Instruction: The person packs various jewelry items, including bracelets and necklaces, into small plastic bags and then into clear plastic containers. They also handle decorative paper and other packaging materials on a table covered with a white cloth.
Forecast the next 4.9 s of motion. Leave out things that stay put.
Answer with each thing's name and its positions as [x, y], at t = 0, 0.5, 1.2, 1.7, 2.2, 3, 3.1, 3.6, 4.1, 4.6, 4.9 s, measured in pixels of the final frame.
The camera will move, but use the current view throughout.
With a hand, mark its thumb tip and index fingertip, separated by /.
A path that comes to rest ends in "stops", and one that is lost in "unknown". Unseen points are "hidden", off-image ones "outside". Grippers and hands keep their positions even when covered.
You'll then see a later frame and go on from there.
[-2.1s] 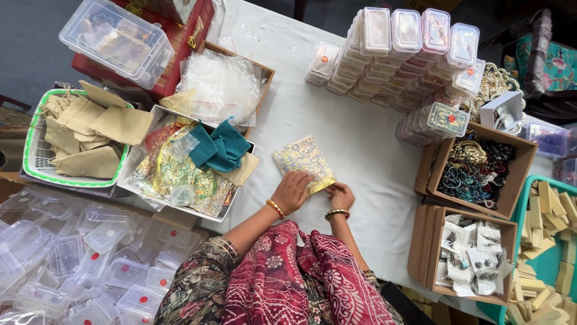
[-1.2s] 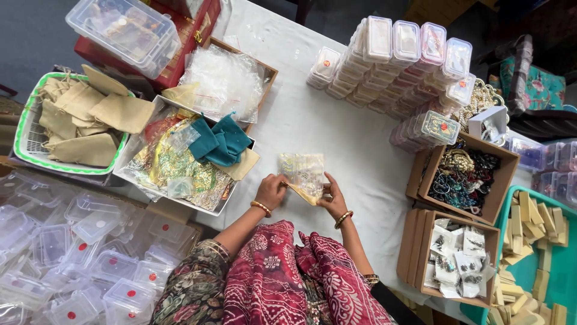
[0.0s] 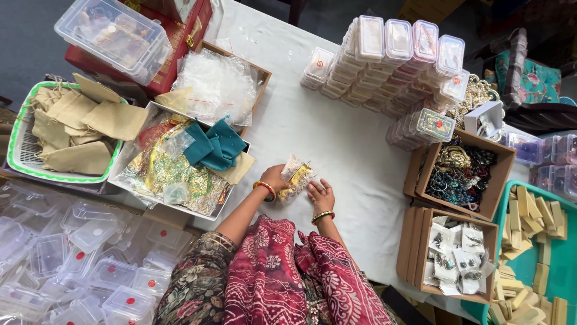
gold patterned organza pouch: [296, 178] [303, 186] [318, 187] [315, 189] [311, 191] [313, 190] [313, 191] [315, 190] [321, 193] [310, 186] [311, 180]
left hand: [291, 187]/[289, 169] [297, 188]/[297, 181] [298, 182]/[310, 179] [311, 192]/[314, 190] [312, 190]/[314, 190] [312, 183]/[316, 179] [311, 180]/[316, 178] [319, 193]/[318, 181] [323, 193]/[328, 185] [313, 184]/[304, 165] [267, 182]/[268, 173]
right hand: [311, 186]/[320, 179] [309, 191]/[308, 186] [326, 190]/[326, 187] [321, 199]/[330, 178] [322, 202]/[317, 189] [320, 202]/[320, 187] [319, 200]/[324, 184] [325, 193]/[329, 185] [330, 193]/[330, 177] [316, 188]/[309, 183] [316, 181]/[310, 174]

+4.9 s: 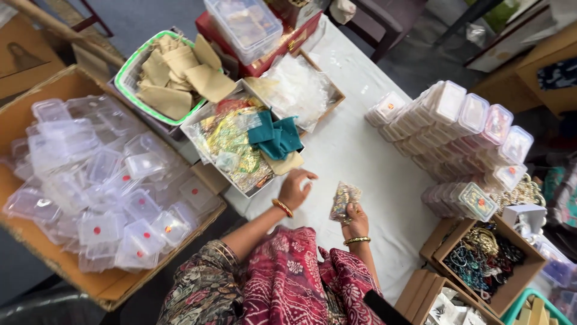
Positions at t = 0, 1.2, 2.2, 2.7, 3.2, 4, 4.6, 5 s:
gold patterned organza pouch: [344, 200] [365, 222] [357, 223] [361, 228] [370, 228] [341, 216] [351, 231] [355, 229]
small clear plastic container: hidden hidden [179, 212] [160, 201] [337, 197] [344, 214] [353, 228] [357, 226]
left hand: [309, 184]/[314, 176] [205, 201]/[206, 194] [187, 213]/[173, 211] [139, 200]/[149, 202] [327, 210]/[333, 209] [338, 223]/[345, 205] [345, 219]/[344, 216] [345, 233]/[354, 224]
right hand: [349, 203]/[346, 195] [368, 226]/[369, 218] [362, 224]/[361, 216] [366, 230]/[366, 221] [374, 231]/[374, 222] [346, 221]/[346, 212] [360, 235]/[361, 231] [354, 243]/[359, 230]

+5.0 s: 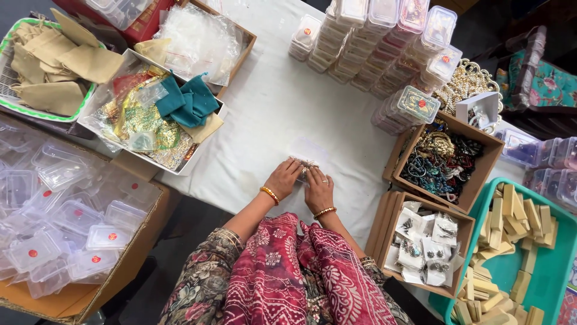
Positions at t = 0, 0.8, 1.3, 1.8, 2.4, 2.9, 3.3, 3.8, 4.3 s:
gold patterned organza pouch: [305, 169] [305, 167] [301, 166] [302, 167] [301, 170] [396, 125] [423, 100] stops
small clear plastic container: [306, 165] [306, 164] [301, 166] [302, 167] [301, 170] [396, 125] [423, 100] stops
left hand: [296, 176]/[302, 165] [291, 175]/[301, 164] [282, 165]/[286, 155] [291, 172]/[293, 152] [287, 179]/[297, 156] [376, 137]/[392, 103] [410, 107]/[413, 74] [404, 85]/[392, 73] [381, 95]/[371, 97]
right hand: [308, 183]/[308, 169] [320, 171]/[322, 157] [307, 190]/[306, 178] [308, 183]/[311, 171] [308, 185]/[308, 163] [399, 139]/[413, 127] [420, 120]/[446, 104] [411, 122]/[438, 112] [374, 136]/[396, 128]

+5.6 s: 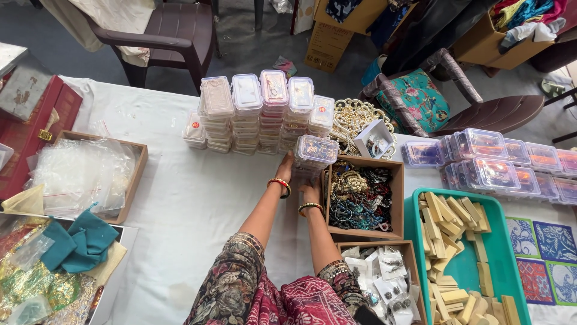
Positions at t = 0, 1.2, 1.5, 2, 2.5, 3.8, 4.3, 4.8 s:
gold necklace with blue beads: hidden hidden hidden hidden [358, 185] [308, 239] [259, 228] [252, 244]
left hand: [290, 150]/[289, 152] [304, 312]/[312, 306] [287, 305]/[292, 303] [289, 313]/[294, 307] [292, 317]/[296, 311] [268, 244]/[275, 243] [224, 240]/[223, 239] [206, 275]/[208, 262]
right hand: [301, 188]/[318, 174] [338, 208]/[337, 200] [367, 185]/[372, 178] [384, 192]/[389, 188] [347, 190]/[357, 187] [372, 215]/[361, 220] [310, 212]/[308, 215] [303, 249]/[303, 245]

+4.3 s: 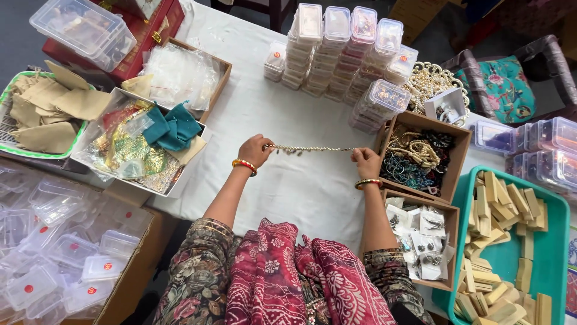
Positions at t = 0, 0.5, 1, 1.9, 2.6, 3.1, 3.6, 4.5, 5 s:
gold necklace with blue beads: [305, 150] [293, 165] [297, 166] [298, 167] [297, 166] [299, 165] [300, 165] [299, 166] [293, 168]
left hand: [273, 149]/[272, 149] [249, 179]/[253, 168] [257, 187]/[258, 178] [269, 185]/[279, 173] [274, 180]/[284, 169] [275, 180]/[286, 170] [282, 181]/[289, 169] [296, 202]/[297, 201] [281, 199]/[282, 199]
right hand: [354, 149]/[352, 152] [338, 183]/[339, 180] [297, 190]/[296, 184] [304, 185]/[302, 180] [286, 188]/[286, 176] [330, 184]/[332, 174] [340, 196]/[347, 182] [316, 204]/[319, 204] [294, 189]/[289, 181]

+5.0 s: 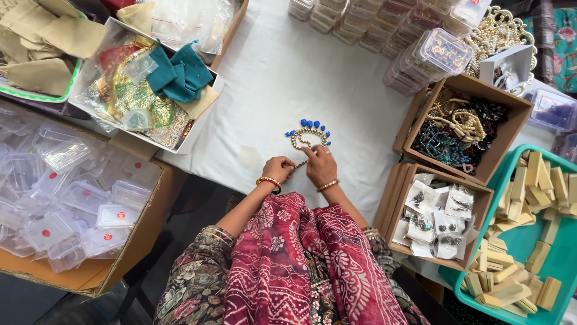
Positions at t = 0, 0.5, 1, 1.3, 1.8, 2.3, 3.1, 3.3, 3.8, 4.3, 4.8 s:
left hand: [292, 168]/[293, 167] [281, 155]/[281, 154] [278, 154]/[278, 153] [276, 153]/[277, 153] [272, 143]/[273, 143] [286, 154]/[286, 152] [290, 158]/[291, 157] [291, 159]/[292, 157] [287, 159]/[288, 158] stops
right hand: [309, 161]/[304, 152] [311, 150]/[300, 140] [298, 149]/[297, 145] [305, 148]/[301, 149] [326, 147]/[322, 143] [319, 150]/[313, 147] [329, 149]/[328, 146] [329, 144]/[331, 138] [320, 155]/[327, 147] [327, 155]/[333, 146] [328, 147]/[329, 141]

